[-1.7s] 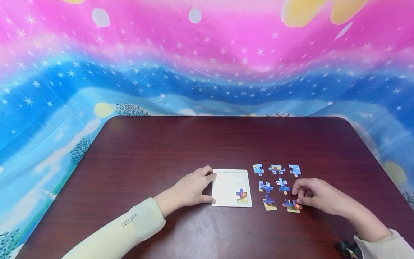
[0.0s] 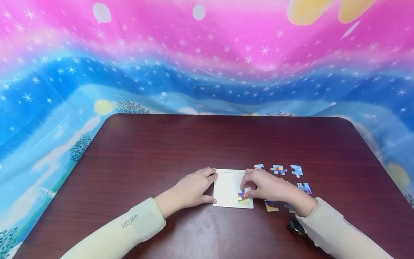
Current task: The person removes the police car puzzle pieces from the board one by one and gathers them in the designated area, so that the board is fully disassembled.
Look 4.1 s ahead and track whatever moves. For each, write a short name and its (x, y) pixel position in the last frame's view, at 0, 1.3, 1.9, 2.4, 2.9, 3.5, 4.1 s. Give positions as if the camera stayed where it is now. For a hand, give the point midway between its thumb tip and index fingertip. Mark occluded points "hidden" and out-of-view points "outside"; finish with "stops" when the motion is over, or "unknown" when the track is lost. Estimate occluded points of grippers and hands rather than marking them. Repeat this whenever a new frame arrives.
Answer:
corner puzzle piece with red spot: (244, 197) (244, 197) (250, 194) (261, 192) (279, 193) (304, 198) hidden
right hand: (245, 195) (248, 194) (253, 190) (266, 188) (283, 189) (307, 193) unknown

